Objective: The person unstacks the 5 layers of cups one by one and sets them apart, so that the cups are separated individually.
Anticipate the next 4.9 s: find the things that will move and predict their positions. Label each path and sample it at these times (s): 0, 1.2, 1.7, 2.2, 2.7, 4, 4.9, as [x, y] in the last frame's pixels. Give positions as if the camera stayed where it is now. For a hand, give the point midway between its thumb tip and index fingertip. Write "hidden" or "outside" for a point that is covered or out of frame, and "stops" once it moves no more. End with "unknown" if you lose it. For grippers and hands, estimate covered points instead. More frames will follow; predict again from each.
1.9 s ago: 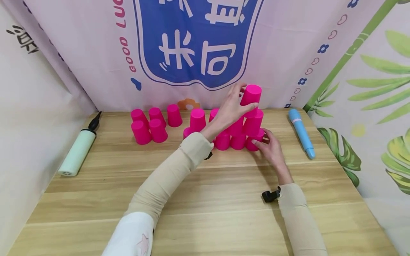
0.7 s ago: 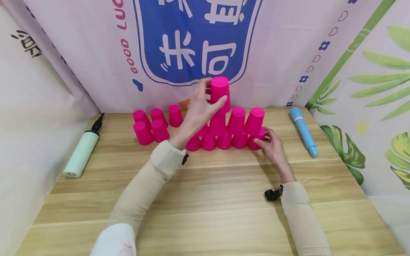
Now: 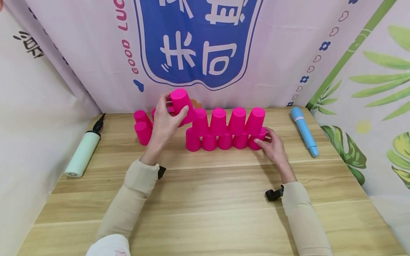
pink plastic cup: [183, 106] [154, 138] [151, 140] [151, 139] [147, 138] stops
pink plastic cup: [201, 122] [201, 122] [201, 122] [201, 122] [201, 122] [182, 118] [167, 138]
left hand: [176, 101] [145, 133] [140, 135] [139, 134] [138, 134] [174, 112] [159, 132]

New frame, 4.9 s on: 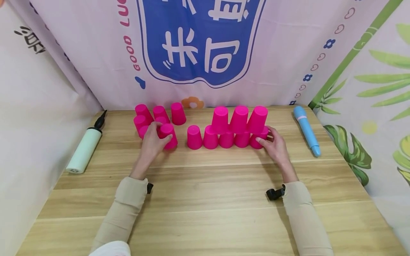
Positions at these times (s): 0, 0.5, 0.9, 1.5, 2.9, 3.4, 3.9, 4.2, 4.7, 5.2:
pink plastic cup: [220, 119] [220, 119] [220, 119] [220, 119] [189, 114] [158, 116] [137, 119] [126, 124] [126, 135] [131, 138]
left hand: [161, 130] [160, 133] [160, 133] [206, 111] [181, 108] [151, 110] [129, 113] [119, 117] [117, 128] [122, 131]

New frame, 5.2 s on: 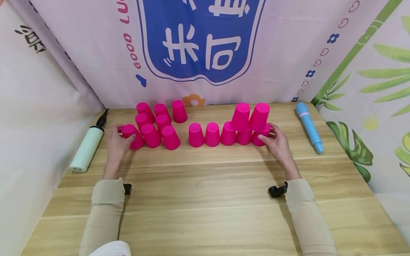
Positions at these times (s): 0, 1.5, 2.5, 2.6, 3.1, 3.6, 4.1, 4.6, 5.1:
pink plastic cup: [240, 117] [241, 116] [220, 114] [213, 114] [187, 117] [157, 119] [132, 130] [133, 142] [136, 146]
left hand: [123, 130] [238, 111] [214, 111] [207, 110] [180, 113] [151, 116] [126, 124] [124, 137] [127, 142]

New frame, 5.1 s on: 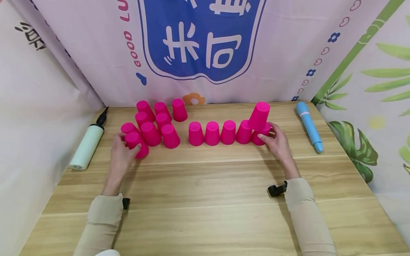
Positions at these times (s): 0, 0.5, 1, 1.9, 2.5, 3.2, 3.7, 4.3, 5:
pink plastic cup: [259, 116] [259, 116] [259, 116] [261, 114] [261, 114] [233, 116] [204, 121] [173, 132] [153, 144]
left hand: [127, 140] [126, 142] [129, 134] [258, 109] [256, 110] [230, 112] [200, 117] [167, 127] [146, 139]

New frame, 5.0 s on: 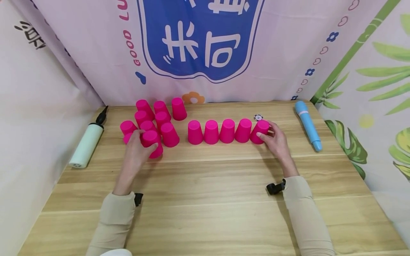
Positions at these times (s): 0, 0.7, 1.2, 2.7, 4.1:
pink plastic cup: [195, 132] [195, 132] [195, 132] [194, 132] [184, 119]
left hand: [145, 137] [146, 140] [145, 142] [189, 126] [180, 109]

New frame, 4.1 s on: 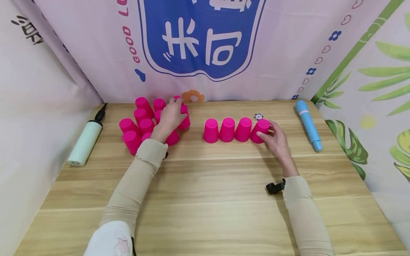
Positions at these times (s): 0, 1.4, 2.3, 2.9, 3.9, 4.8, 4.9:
pink plastic cup: [211, 131] [211, 131] [213, 131] [194, 130] [189, 131] [185, 130] [185, 130]
left hand: [180, 108] [180, 106] [211, 125] [192, 123] [185, 123] [224, 124] [224, 124]

